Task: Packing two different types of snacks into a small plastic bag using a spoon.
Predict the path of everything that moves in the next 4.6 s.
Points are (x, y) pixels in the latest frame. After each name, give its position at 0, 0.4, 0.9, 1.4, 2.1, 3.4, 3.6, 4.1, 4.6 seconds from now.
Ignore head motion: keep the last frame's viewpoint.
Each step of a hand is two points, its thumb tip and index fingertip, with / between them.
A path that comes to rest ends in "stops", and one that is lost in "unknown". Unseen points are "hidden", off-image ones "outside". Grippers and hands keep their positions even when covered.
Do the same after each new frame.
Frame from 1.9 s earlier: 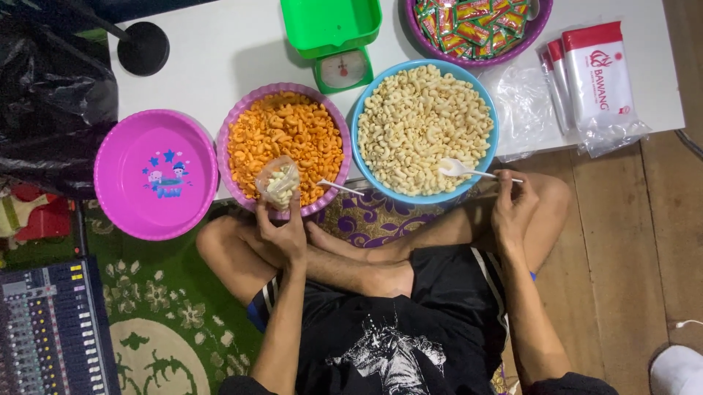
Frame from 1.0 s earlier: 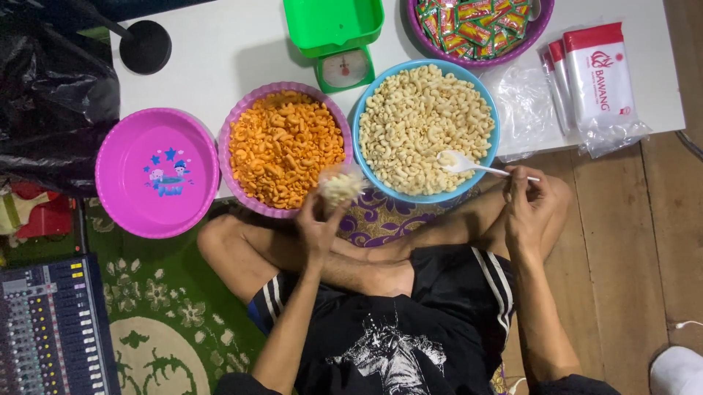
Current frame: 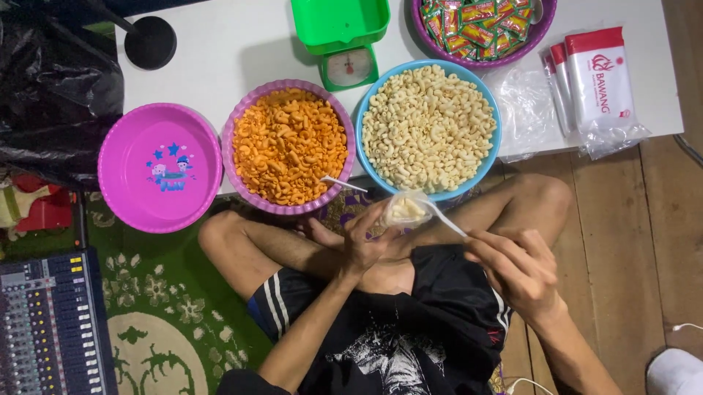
small clear plastic bag of pale snacks: (404, 211) (405, 212) (391, 203) (275, 185) (275, 187) (288, 188) (301, 187) (385, 202) (398, 206)
white plastic spoon: (442, 217) (441, 218) (467, 185) (496, 171) (476, 169) (480, 164) (484, 167) (475, 184) (420, 214)
left hand: (403, 223)/(393, 203) (403, 224)/(395, 207) (385, 221)/(373, 203) (295, 192)/(264, 190) (294, 194)/(266, 196) (306, 200)/(279, 197) (316, 201)/(288, 193) (386, 219)/(371, 189) (400, 226)/(381, 189)
right hand: (470, 249)/(465, 241) (466, 247)/(460, 237) (516, 204)/(512, 206) (514, 178)/(514, 178) (503, 173)/(494, 175) (506, 168)/(498, 169) (514, 171)/(504, 174) (514, 184)/(503, 184) (445, 235)/(436, 225)

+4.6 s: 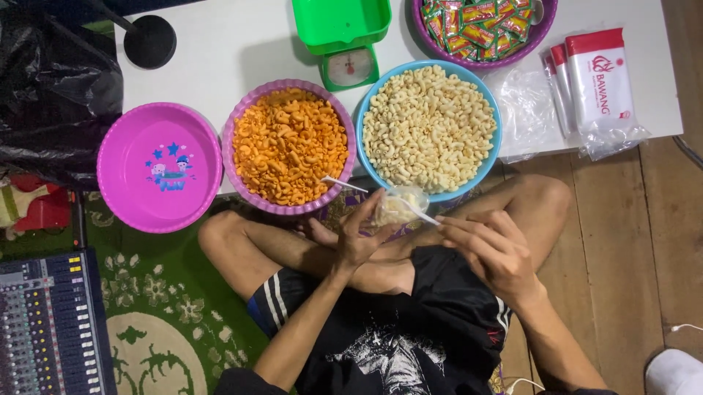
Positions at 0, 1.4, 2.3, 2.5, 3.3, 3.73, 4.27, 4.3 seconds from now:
small clear plastic bag of pale snacks: (399, 207) (373, 193) (281, 186) (286, 186) (410, 211) (407, 209) (403, 204) (398, 203)
white plastic spoon: (422, 215) (501, 160) (481, 163) (484, 165) (470, 211) (446, 225) (461, 214) (467, 208)
left hand: (401, 227)/(382, 190) (378, 213)/(359, 190) (302, 192)/(270, 193) (306, 192)/(273, 192) (410, 231)/(398, 202) (408, 224)/(394, 201) (402, 222)/(388, 199) (400, 222)/(386, 198)
right hand: (447, 237)/(437, 226) (534, 173)/(532, 170) (510, 170)/(503, 169) (514, 172)/(505, 172) (506, 226)/(506, 232) (466, 256)/(461, 250) (493, 243)/(488, 240) (506, 240)/(499, 238)

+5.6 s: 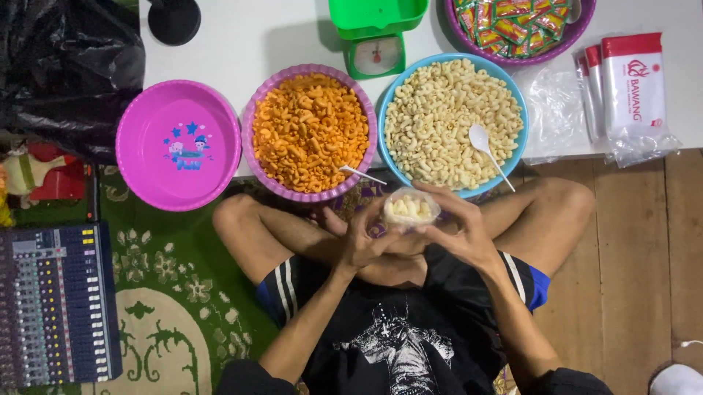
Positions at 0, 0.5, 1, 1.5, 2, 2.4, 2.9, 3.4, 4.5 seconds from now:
small clear plastic bag of pale snacks: (410, 210) (407, 214) (409, 218) (411, 217) (401, 228) (404, 230) (405, 228) (403, 229) (391, 239)
left hand: (407, 233)/(400, 197) (399, 222)/(400, 206) (390, 219)/(387, 212) (378, 231)/(375, 171) (356, 187)/(365, 186) (386, 235)/(397, 211) (395, 229)/(377, 168) (412, 236)/(410, 223) (400, 240)/(398, 231)
right hand: (413, 232)/(414, 197) (415, 227)/(413, 206) (405, 231)/(399, 209) (407, 232)/(404, 215) (396, 241)/(395, 228) (395, 243)/(396, 231) (400, 227)/(395, 221) (414, 227)/(419, 230) (410, 235)/(410, 228)

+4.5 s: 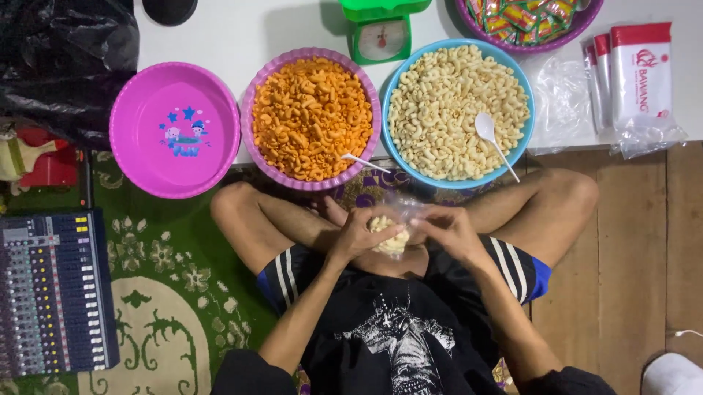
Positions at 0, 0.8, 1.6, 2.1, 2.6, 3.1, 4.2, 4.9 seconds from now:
small clear plastic bag of pale snacks: (391, 232) (391, 232) (389, 231) (395, 230) (396, 230) (394, 229) (403, 225) (411, 232)
left hand: (400, 233)/(398, 223) (401, 235)/(396, 227) (395, 233)/(394, 226) (390, 234)/(392, 229) (388, 235)/(391, 221) (396, 235)/(397, 218) (387, 202)/(385, 194) (383, 186)/(385, 175)
right hand: (410, 228)/(410, 221) (433, 204)/(424, 197) (462, 183)/(464, 170) (427, 228)/(437, 230) (427, 224)/(430, 212) (422, 222)/(423, 207) (412, 206)/(411, 211) (413, 207)/(413, 215)

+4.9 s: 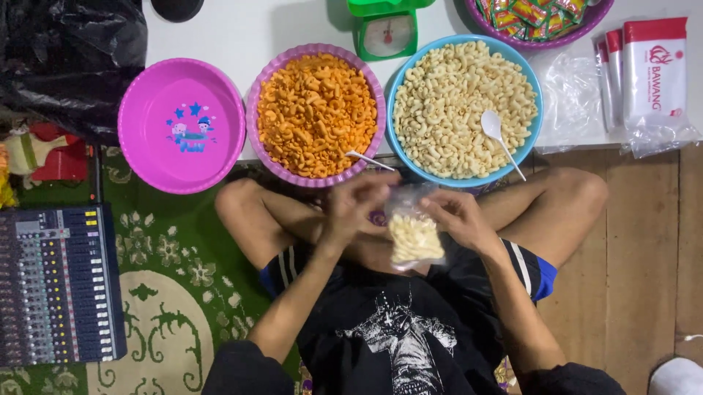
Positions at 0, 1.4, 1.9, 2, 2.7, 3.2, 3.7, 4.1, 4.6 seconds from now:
small clear plastic bag of pale snacks: (414, 230) (405, 221) (397, 227) (395, 225) (399, 214) (390, 218) (391, 221) (390, 222) (389, 227)
left hand: (387, 183)/(389, 172) (404, 222)/(399, 179) (387, 222)/(388, 216) (385, 220)/(386, 214) (384, 214)/(389, 210) (383, 219)/(385, 212) (383, 222)/(379, 228) stops
right hand: (417, 204)/(416, 213) (416, 207)/(411, 210) (457, 164)/(443, 162) (417, 199)/(416, 183) (414, 214)/(414, 208) (406, 215)/(407, 215) (405, 225)/(407, 224) (415, 238)/(418, 237) (399, 255)/(397, 249)

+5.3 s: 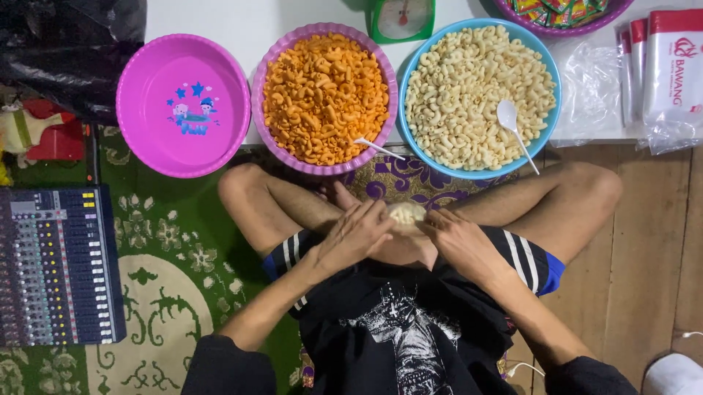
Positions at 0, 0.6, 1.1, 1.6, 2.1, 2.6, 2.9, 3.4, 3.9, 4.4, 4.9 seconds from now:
small clear plastic bag of pale snacks: (405, 216) (403, 218) (403, 220) (406, 218) (409, 218) (420, 204) (406, 213) (405, 221) (392, 204) (385, 206) (385, 206)
left hand: (388, 232)/(387, 222) (382, 222)/(373, 222) (380, 221)/(377, 229) (372, 220)/(380, 225) (375, 219)/(377, 226) (386, 238)/(378, 182) (416, 245)/(405, 177) (416, 238)/(412, 205) (391, 198)/(387, 187) (375, 195)/(378, 186) (365, 198)/(375, 184)
right hand: (435, 231)/(430, 231) (440, 226)/(434, 225) (438, 232)/(434, 234) (443, 224)/(442, 226) (451, 225)/(450, 227) (450, 226)/(436, 218) (449, 228)/(436, 225) (454, 228)/(449, 227) (411, 239)/(420, 231) (427, 225)/(423, 220) (428, 227)/(422, 209)

